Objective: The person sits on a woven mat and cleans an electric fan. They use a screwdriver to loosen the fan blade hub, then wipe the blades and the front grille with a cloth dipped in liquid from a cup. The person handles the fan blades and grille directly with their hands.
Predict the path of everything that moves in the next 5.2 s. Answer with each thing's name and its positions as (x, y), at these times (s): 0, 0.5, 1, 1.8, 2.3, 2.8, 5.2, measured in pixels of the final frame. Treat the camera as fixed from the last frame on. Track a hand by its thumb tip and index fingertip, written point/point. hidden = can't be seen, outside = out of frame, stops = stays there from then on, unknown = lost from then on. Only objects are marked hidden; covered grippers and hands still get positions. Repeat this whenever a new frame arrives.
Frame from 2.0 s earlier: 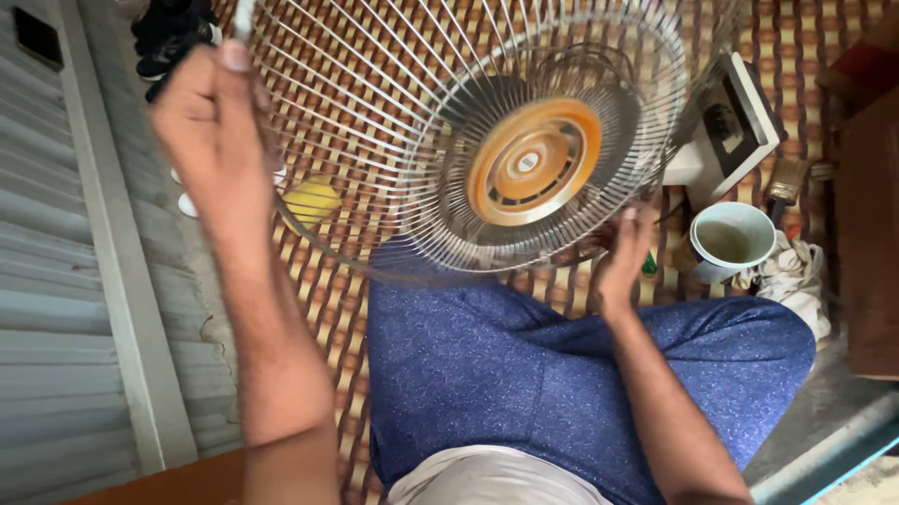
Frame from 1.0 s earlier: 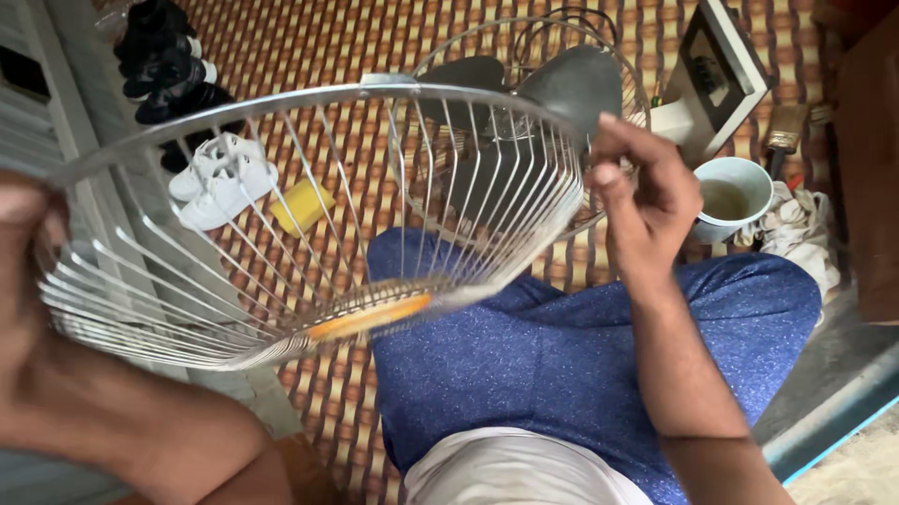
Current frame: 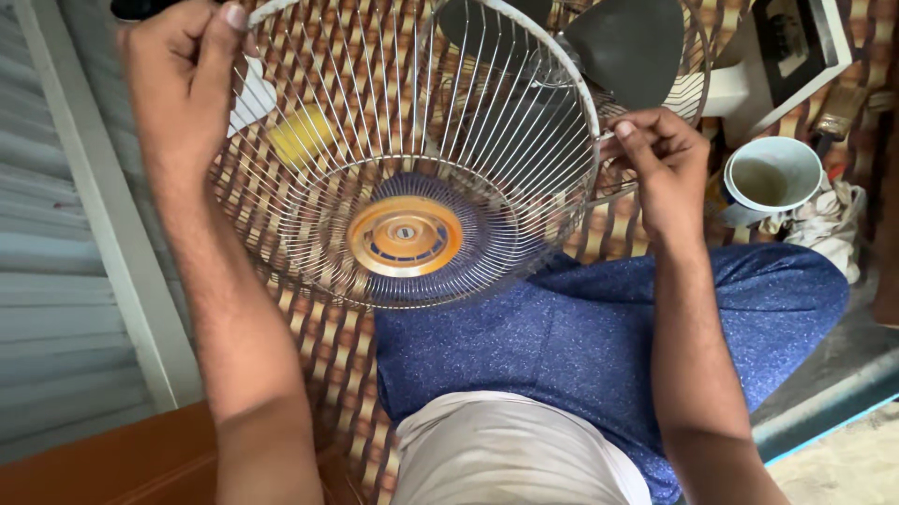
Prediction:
wire fan grille with orange hub: (405, 175) (410, 179) (421, 171) (425, 168) (433, 158) (436, 158) (558, 111)
left hand: (235, 5)/(244, 49) (228, 42)/(235, 50) (217, 78)/(219, 57) (236, 108)/(187, 41) (246, 92)/(238, 57) (243, 88)/(264, 76) outside
right hand: (623, 127)/(617, 126) (626, 137)/(617, 136) (637, 127)/(624, 144) (639, 134)/(628, 144) (635, 132)/(624, 143) (639, 133)/(626, 154) (808, 61)/(803, 72)

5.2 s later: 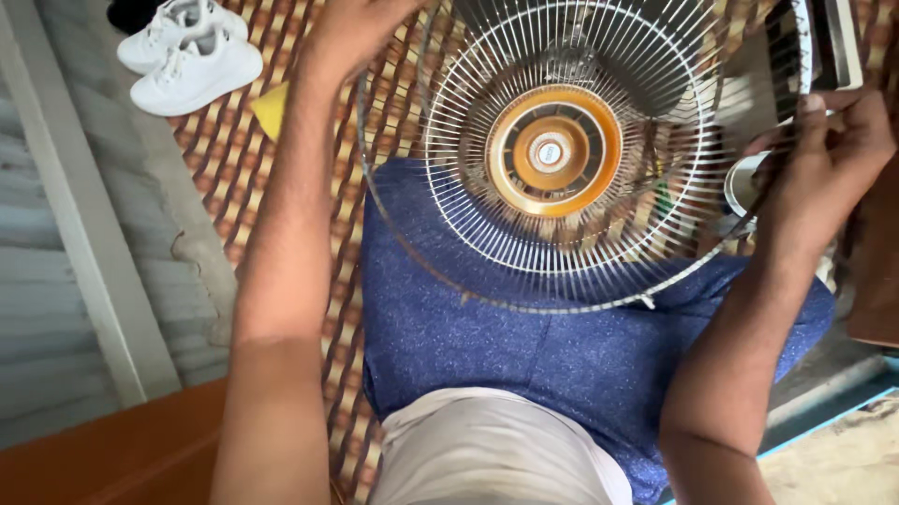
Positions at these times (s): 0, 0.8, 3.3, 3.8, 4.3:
wire fan grille with orange hub: (562, 123) (607, 46) (585, 25) (587, 30) (589, 35)
right hand: (811, 101)/(804, 110) outside outside unknown

